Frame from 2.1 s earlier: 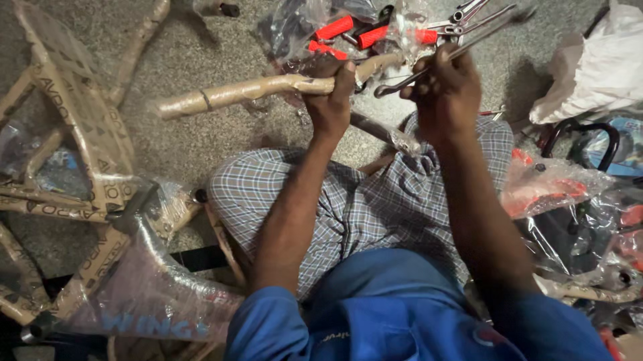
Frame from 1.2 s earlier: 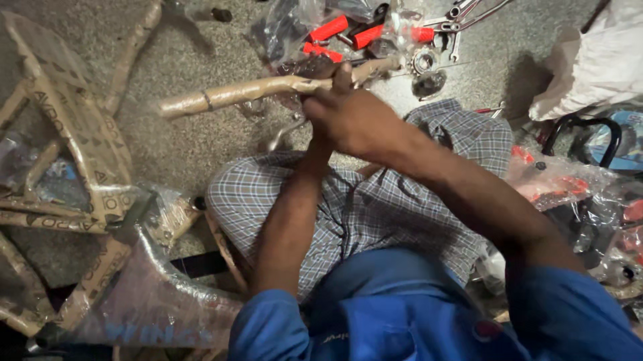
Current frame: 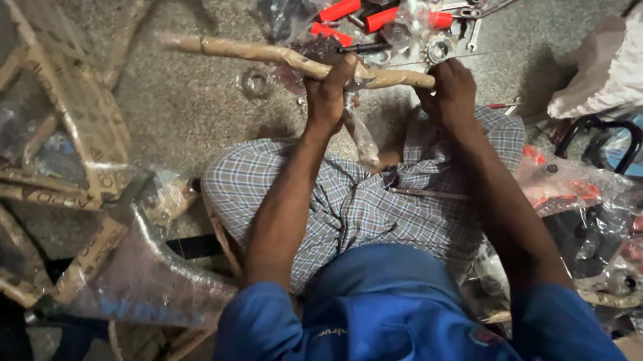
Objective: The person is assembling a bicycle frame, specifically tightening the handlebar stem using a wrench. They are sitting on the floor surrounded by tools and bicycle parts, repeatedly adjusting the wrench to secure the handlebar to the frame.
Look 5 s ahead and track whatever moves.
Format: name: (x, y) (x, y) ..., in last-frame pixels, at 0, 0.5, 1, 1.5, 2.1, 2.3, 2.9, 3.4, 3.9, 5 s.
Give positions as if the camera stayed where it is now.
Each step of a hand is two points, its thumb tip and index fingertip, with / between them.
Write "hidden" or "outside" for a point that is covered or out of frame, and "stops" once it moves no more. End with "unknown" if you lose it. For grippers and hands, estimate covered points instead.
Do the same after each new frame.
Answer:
paper-wrapped handlebar with stem: (347, 76) (350, 80) (349, 81) (312, 45) (294, 31) (309, 46) (308, 35) (310, 46) (328, 61) (336, 66)
long steel ring wrench: (434, 195) (434, 195) (434, 195) (424, 177) (416, 141) (421, 104) outside outside (383, 77) (407, 83)
left hand: (350, 60)/(351, 74) (356, 65)/(361, 72) (353, 62)/(355, 72) (312, 37)/(319, 37) (296, 13)/(303, 10) (305, 31)/(311, 22) (304, 22)/(313, 28) (313, 22)/(315, 42) (334, 44)/(325, 56) (347, 52)/(339, 67)
right hand: (415, 83)/(431, 76) (409, 96)/(423, 94) (404, 109)/(419, 85) (397, 194)/(398, 179) (430, 118)/(430, 119) (459, 72)/(449, 79) outside outside (387, 81)/(404, 76) (379, 88)/(379, 83)

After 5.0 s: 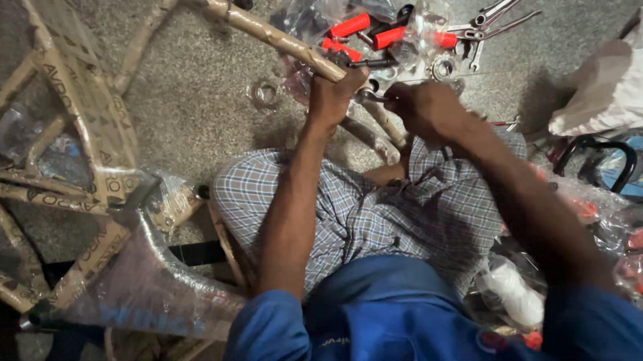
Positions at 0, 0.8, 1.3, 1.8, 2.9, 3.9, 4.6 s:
paper-wrapped handlebar with stem: (352, 86) (357, 87) (336, 66) (334, 31) (304, 51) (361, 87) (362, 95)
long steel ring wrench: (422, 106) (421, 108) (406, 143) (419, 132) (500, 111) (387, 145) (446, 102)
left hand: (364, 74)/(355, 87) (368, 74)/(362, 86) (342, 50)/(340, 50) (326, 32)/(321, 1) (305, 35)/(311, 25) (378, 73)/(363, 87) (377, 80)/(360, 98)
right hand: (392, 109)/(391, 104) (388, 109)/(393, 104) (415, 119)/(405, 129) (445, 105)/(425, 109) (521, 93)/(492, 97) (376, 123)/(379, 117) (398, 113)/(399, 109)

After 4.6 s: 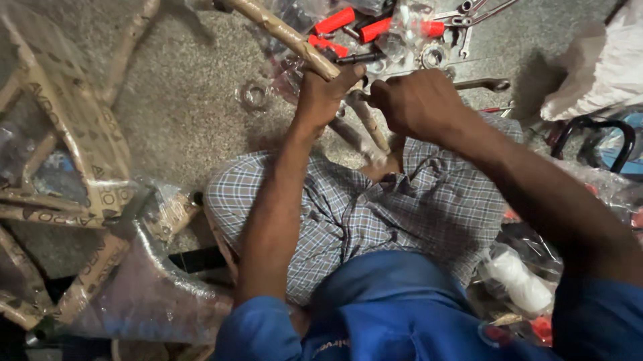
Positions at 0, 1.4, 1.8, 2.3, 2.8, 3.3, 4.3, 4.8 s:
paper-wrapped handlebar with stem: (347, 88) (343, 81) (346, 87) (350, 90) (348, 85) (348, 90) (344, 78) (347, 69)
long steel ring wrench: (432, 90) (372, 138) (436, 78) (418, 115) (397, 135) (433, 97) (425, 90) (426, 100)
left hand: (361, 72)/(345, 91) (355, 66)/(341, 83) (367, 74)/(343, 95) (369, 70)/(348, 89) (364, 73)/(346, 92) (365, 71)/(346, 97) (365, 66)/(343, 85) (369, 61)/(346, 82)
right hand: (384, 104)/(386, 100) (366, 121)/(363, 120) (388, 97)/(402, 100) (388, 118)/(393, 111) (373, 131)/(376, 134) (387, 105)/(391, 104) (382, 101)/(401, 99) (390, 103)/(386, 97)

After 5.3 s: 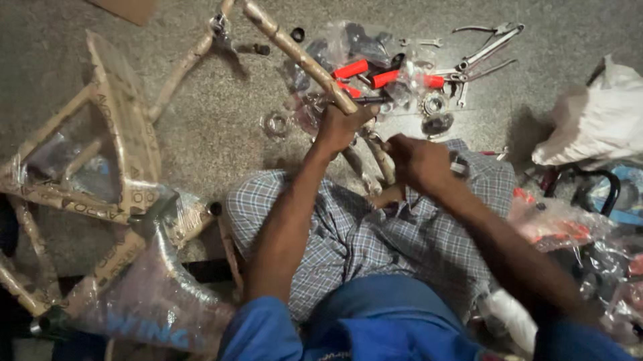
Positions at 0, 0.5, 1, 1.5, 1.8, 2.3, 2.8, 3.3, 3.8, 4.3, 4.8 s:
paper-wrapped handlebar with stem: (360, 118) (363, 125) (359, 120) (361, 117) (369, 129) (365, 136) (360, 129) stops
long steel ring wrench: (417, 155) (433, 151) (384, 174) (382, 172) (442, 160) (424, 192) (368, 183) (427, 162) (395, 193) (366, 188) (429, 156)
left hand: (375, 113)/(354, 126) (378, 121)/(366, 129) (371, 109)/(354, 120) (377, 103)/(355, 115) (387, 119)/(365, 131) (382, 125)/(361, 137) (374, 118)/(354, 130) (375, 116)/(354, 137) (380, 119)/(363, 131) (370, 114)/(353, 131) (376, 114)/(361, 131)
right hand: (386, 150)/(389, 149) (403, 159)/(403, 150) (376, 185)/(380, 170) (375, 169)/(375, 161) (406, 160)/(413, 161) (426, 202)/(421, 193) (351, 182)/(351, 171) (394, 176)/(402, 159) (392, 206)/(385, 190) (346, 177)/(346, 166) (404, 158)/(409, 155)

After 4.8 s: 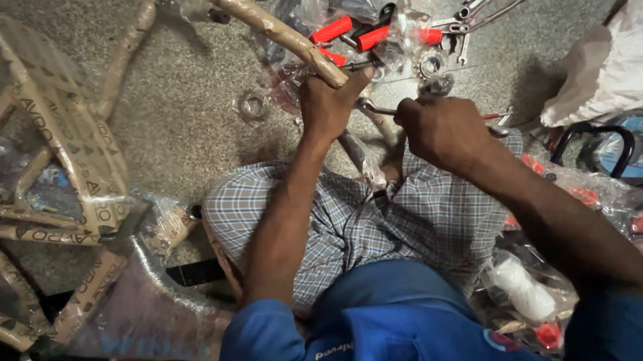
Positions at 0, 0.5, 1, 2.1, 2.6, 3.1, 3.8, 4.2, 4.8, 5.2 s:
paper-wrapped handlebar with stem: (352, 92) (345, 92) (338, 95) (342, 90) (339, 86) (342, 79) (345, 82) (341, 87) (341, 81) (340, 80)
long steel ring wrench: (432, 118) (418, 111) (385, 139) (384, 140) (355, 140) (429, 101) (409, 124) (358, 134) (405, 115) (400, 119)
left hand: (370, 75)/(353, 95) (359, 81)/(353, 90) (353, 87)/(350, 86) (354, 82)/(351, 84) (345, 74)/(338, 83) (352, 59)/(343, 78) (361, 69)/(352, 84) (352, 72)/(343, 84) (352, 67)/(343, 77) (350, 64)/(344, 72)
right hand: (404, 123)/(409, 119) (391, 116)/(393, 109) (374, 131)/(372, 127) (375, 164)/(379, 140) (350, 138)/(348, 128) (389, 107)/(395, 101) (412, 138)/(395, 117) (352, 132)/(351, 125) (395, 118)/(398, 112) (390, 129)/(390, 116)

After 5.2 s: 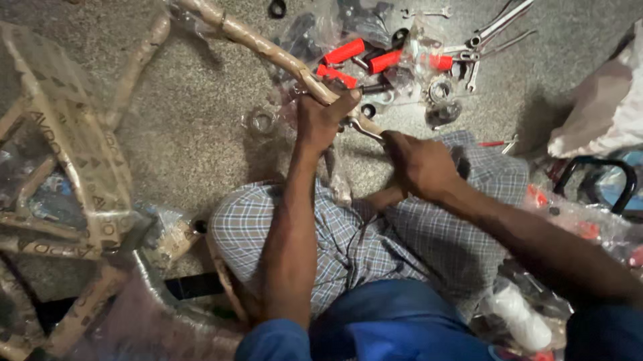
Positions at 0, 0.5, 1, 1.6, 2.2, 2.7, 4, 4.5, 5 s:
long steel ring wrench: (400, 148) (366, 152) (410, 141) (369, 146) (408, 147) (406, 158) (415, 149) (413, 158) (388, 150)
left hand: (354, 94)/(348, 100) (346, 92)/(340, 102) (360, 94)/(351, 105) (347, 83)/(342, 98) (356, 91)/(342, 110) (355, 92)/(340, 109) (368, 95)/(356, 110) (369, 95)/(352, 109) (355, 87)/(350, 96)
right hand: (390, 158)/(390, 144) (357, 144)/(356, 140) (392, 149)/(397, 137) (363, 146)/(364, 132) (394, 149)/(399, 145) (413, 173)/(407, 156) (396, 148)/(404, 144) (411, 172)/(404, 154) (383, 159)/(380, 138)

